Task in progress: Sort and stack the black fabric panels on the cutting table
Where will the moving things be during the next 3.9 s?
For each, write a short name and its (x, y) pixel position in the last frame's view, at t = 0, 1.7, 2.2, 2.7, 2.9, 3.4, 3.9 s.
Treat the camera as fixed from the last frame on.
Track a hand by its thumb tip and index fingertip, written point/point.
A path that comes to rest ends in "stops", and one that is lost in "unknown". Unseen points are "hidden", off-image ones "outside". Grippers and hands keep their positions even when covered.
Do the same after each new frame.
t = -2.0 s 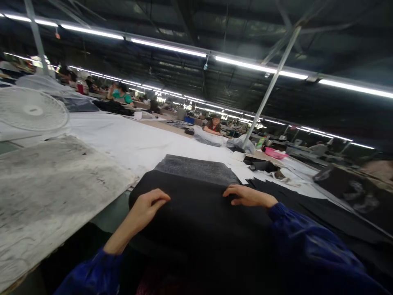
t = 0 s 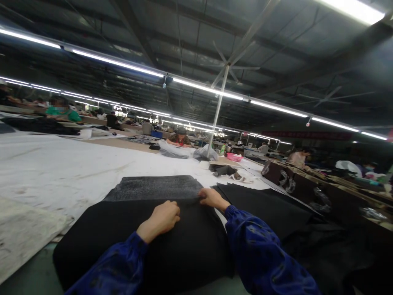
black fabric panel: (154, 242) (107, 245) (132, 249) (158, 253) (170, 255) (177, 261) (180, 264)
right hand: (203, 203)/(199, 195) (203, 199)/(201, 194) (205, 198)/(203, 194) (207, 212)/(203, 211) (218, 229)/(216, 229) (192, 239)/(188, 212) (207, 210)/(202, 211)

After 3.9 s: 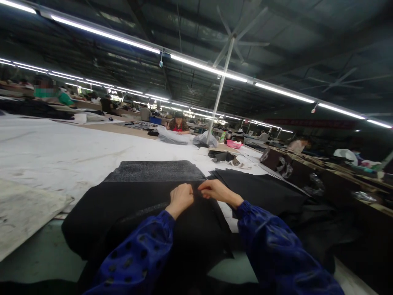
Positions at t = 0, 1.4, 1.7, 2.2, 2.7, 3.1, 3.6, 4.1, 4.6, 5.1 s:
black fabric panel: (178, 238) (178, 235) (178, 235) (177, 237) (180, 236) (179, 236) (179, 240) (177, 239) (169, 252) (166, 255)
left hand: (190, 194)/(192, 195) (192, 195)/(194, 195) (192, 195)/(195, 195) (193, 193)/(195, 194) (193, 194)/(195, 195) (193, 195)/(196, 196) (193, 195)/(193, 201) (190, 196)/(192, 200) (162, 204)/(166, 210) (162, 206)/(164, 211)
right hand: (204, 192)/(199, 192) (204, 192)/(198, 192) (205, 191)/(199, 194) (208, 188)/(202, 190) (205, 191)/(201, 192) (202, 193)/(200, 194) (199, 196)/(199, 197) (202, 195)/(195, 197) (203, 200)/(191, 198) (198, 204)/(182, 202)

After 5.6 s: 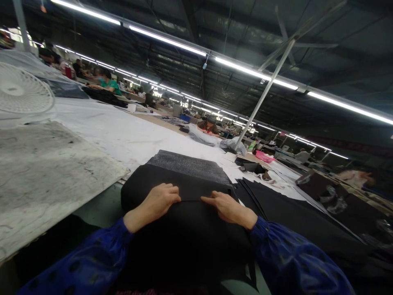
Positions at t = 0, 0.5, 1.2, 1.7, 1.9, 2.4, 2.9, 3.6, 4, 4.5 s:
black fabric panel: (187, 246) (181, 247) (189, 240) (226, 227) (234, 230) (212, 238) (205, 242) (191, 241) (187, 241) (184, 240)
left hand: (177, 198)/(180, 203) (175, 201)/(177, 205) (127, 212)/(129, 210) (169, 194)/(170, 186) (189, 200)/(194, 198) (180, 198)/(183, 200) (176, 200)/(180, 203) (172, 202)/(176, 203) (161, 199)/(163, 204) (155, 201)/(157, 205)
right hand: (219, 207)/(201, 199) (204, 208)/(185, 201) (217, 205)/(213, 196) (281, 163)/(283, 171) (267, 175)/(264, 176) (222, 202)/(215, 195) (223, 206)/(204, 197) (198, 209)/(177, 200) (193, 207)/(171, 200) (186, 208)/(162, 204)

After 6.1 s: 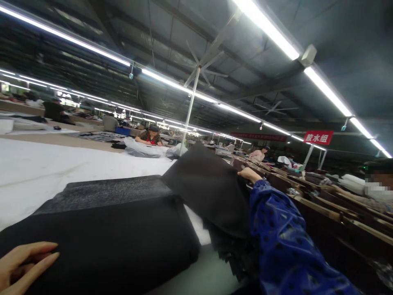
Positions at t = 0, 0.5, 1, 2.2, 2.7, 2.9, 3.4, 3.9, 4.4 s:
black fabric panel: (212, 188) (224, 203) (229, 201) stops
black fabric panel: (111, 242) (111, 242) (106, 249) (143, 256) (148, 238) (149, 232) (127, 260) (107, 267) (107, 266)
right hand: (238, 173)/(239, 175) (233, 182)/(231, 181) (174, 194)/(174, 194) unknown

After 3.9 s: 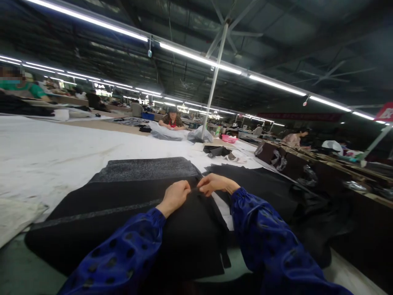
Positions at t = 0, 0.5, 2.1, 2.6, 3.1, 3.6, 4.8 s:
black fabric panel: (144, 234) (144, 233) (149, 236) (157, 238) (154, 243) (148, 250) (121, 265)
left hand: (188, 189)/(190, 192) (187, 190)/(189, 192) (188, 194)/(191, 198) (185, 195)/(189, 199) (158, 201)/(162, 206) (149, 204)/(153, 208) (67, 226)/(83, 224)
right hand: (200, 192)/(199, 188) (204, 188)/(199, 188) (202, 193)/(198, 196) (201, 194)/(190, 194) (200, 200)/(185, 197) (179, 205)/(163, 203) (118, 216)/(92, 220)

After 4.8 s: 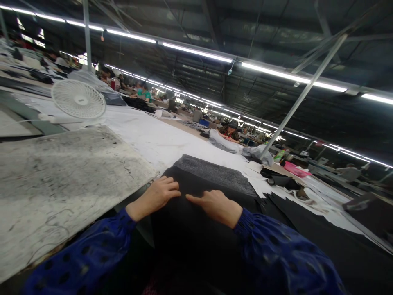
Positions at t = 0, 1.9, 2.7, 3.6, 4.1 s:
black fabric panel: (193, 242) (239, 250) (223, 249) (216, 249) (211, 242)
left hand: (174, 192)/(179, 196) (214, 202)/(217, 207) (196, 198)/(198, 202) (189, 196)/(192, 197) (183, 190)/(186, 192)

